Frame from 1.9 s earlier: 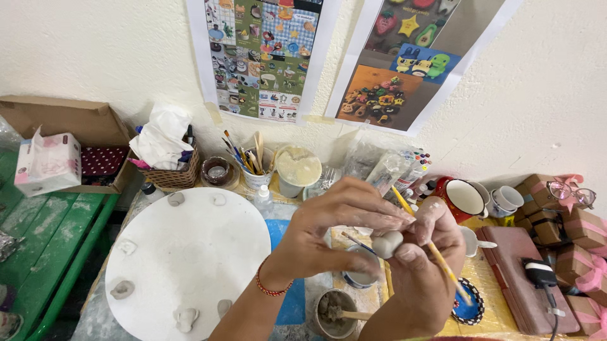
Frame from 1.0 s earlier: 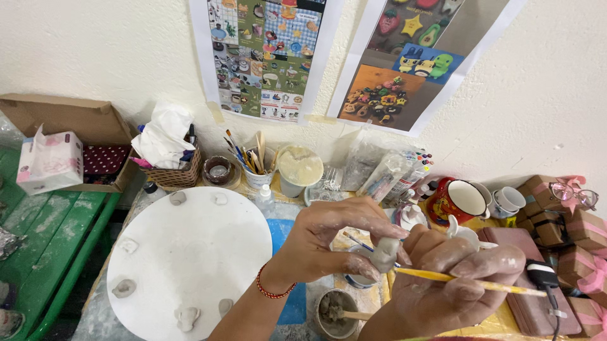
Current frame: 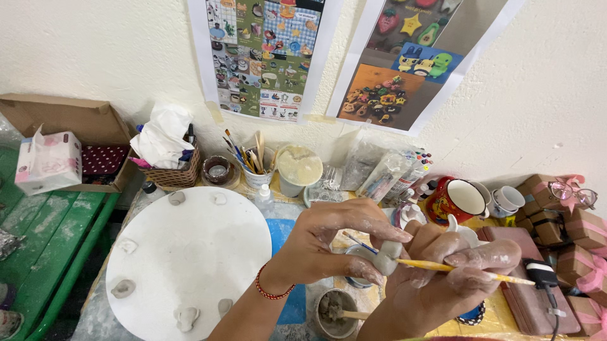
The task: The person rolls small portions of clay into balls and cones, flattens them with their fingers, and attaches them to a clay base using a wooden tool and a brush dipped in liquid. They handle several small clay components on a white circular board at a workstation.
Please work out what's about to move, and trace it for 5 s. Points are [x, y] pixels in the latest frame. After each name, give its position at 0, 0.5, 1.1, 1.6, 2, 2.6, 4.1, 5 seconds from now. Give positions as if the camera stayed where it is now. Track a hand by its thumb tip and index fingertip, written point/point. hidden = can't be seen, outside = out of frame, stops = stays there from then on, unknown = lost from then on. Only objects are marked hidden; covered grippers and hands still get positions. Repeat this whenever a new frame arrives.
small gray clay piece: [387, 258] [386, 256] [386, 254] [390, 256] [391, 255] [393, 248] [395, 217] [387, 236]
yellow paintbrush: [460, 271] [465, 271] [458, 270] [462, 254] [462, 269] [463, 258] [457, 245] [466, 265]
left hand: [375, 282]/[388, 241] [374, 279]/[386, 242] [377, 280]/[386, 242] [380, 279]/[391, 242] [382, 278]/[391, 243] [382, 269]/[394, 232] [390, 228]/[374, 164] [381, 253]/[396, 216]
right hand: [484, 273]/[461, 260] [486, 272]/[468, 260] [485, 270]/[470, 249] [495, 259]/[459, 249] [487, 267]/[465, 257] [497, 263]/[471, 248] [404, 211]/[437, 239] [401, 245]/[441, 263]

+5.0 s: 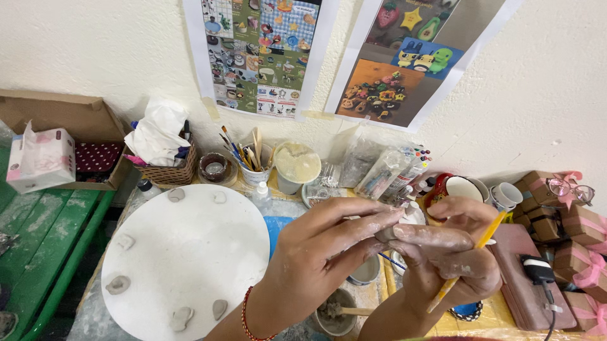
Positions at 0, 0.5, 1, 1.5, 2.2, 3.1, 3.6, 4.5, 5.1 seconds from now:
small gray clay piece: [387, 233] [387, 242] [389, 236] [391, 235] [390, 228] [426, 215] [301, 230] [92, 199] [80, 182]
yellow paintbrush: [466, 262] [472, 266] [472, 284] [482, 286] [476, 284] [422, 254] [394, 239] [111, 193] [123, 179]
small white bottle with black cap: [142, 191] [142, 191] [142, 191] [142, 191] [142, 191] [142, 191] [142, 191] [111, 190] [101, 190]
left hand: [380, 250]/[396, 213] [378, 260]/[392, 225] [386, 251]/[395, 222] [385, 248]/[397, 220] [384, 241]/[394, 216] [405, 241]/[410, 212] [304, 249]/[301, 216] [95, 200]/[89, 190] [84, 184]/[83, 173]
right hand: [400, 242]/[441, 260] [406, 253]/[446, 262] [396, 258]/[443, 274] [397, 255]/[448, 272] [400, 232]/[451, 271] [451, 196]/[469, 208] [363, 227]/[383, 223] [113, 203]/[109, 193] [119, 182]/[116, 175]

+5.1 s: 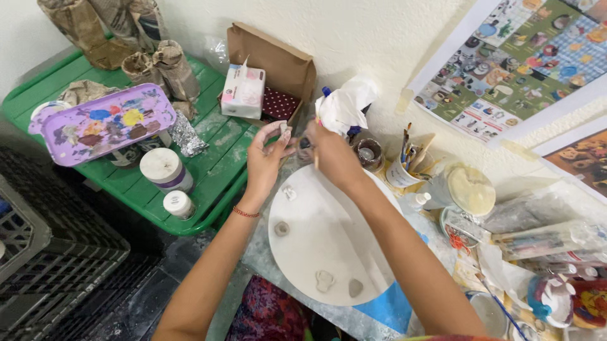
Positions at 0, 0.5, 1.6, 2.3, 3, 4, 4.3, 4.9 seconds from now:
small gray clay piece: [284, 133] [363, 134] outside outside outside outside outside outside
yellow paintbrush: [317, 144] [392, 143] outside outside outside outside outside outside
small white bottle with black cap: [305, 148] [381, 153] [409, 158] stops
left hand: [287, 136]/[287, 125] [369, 142]/[366, 129] outside outside outside outside outside outside
right hand: [313, 145]/[314, 138] [393, 144]/[392, 138] outside outside outside outside outside outside

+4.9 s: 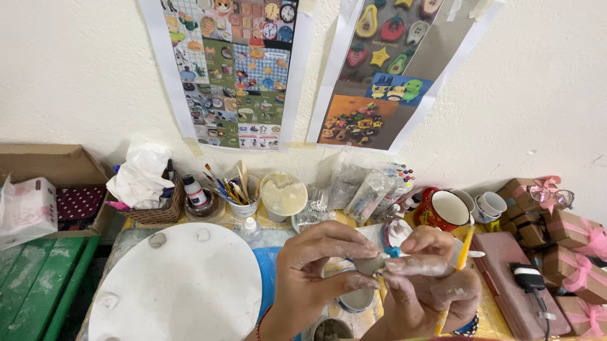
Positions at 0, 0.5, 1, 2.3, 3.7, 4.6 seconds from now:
yellow paintbrush: [454, 279] [466, 305] [457, 304] [454, 305] [443, 290] [450, 290]
left hand: [370, 284]/[365, 252] [367, 290]/[365, 257] [369, 287]/[368, 256] [363, 279]/[369, 252] [367, 275]/[352, 251] [366, 266]/[357, 248]
right hand: [394, 272]/[431, 286] [394, 274]/[437, 294] [390, 268]/[436, 292] [385, 265]/[430, 294] [378, 275]/[421, 286] [391, 264]/[427, 285]

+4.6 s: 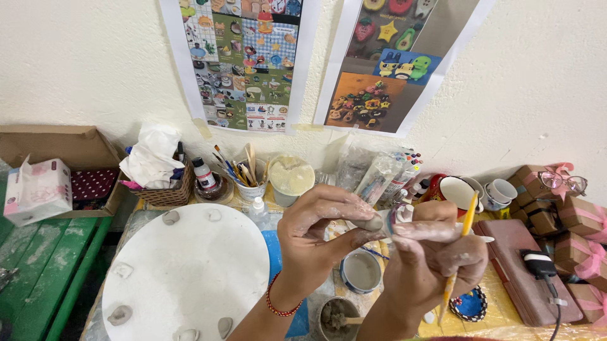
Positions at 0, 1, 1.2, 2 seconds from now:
yellow paintbrush: [457, 257] [442, 253] [457, 256] [451, 268]
right hand: [397, 231]/[433, 254] [387, 227]/[423, 249] [407, 224]/[437, 248] [389, 228]/[428, 258]

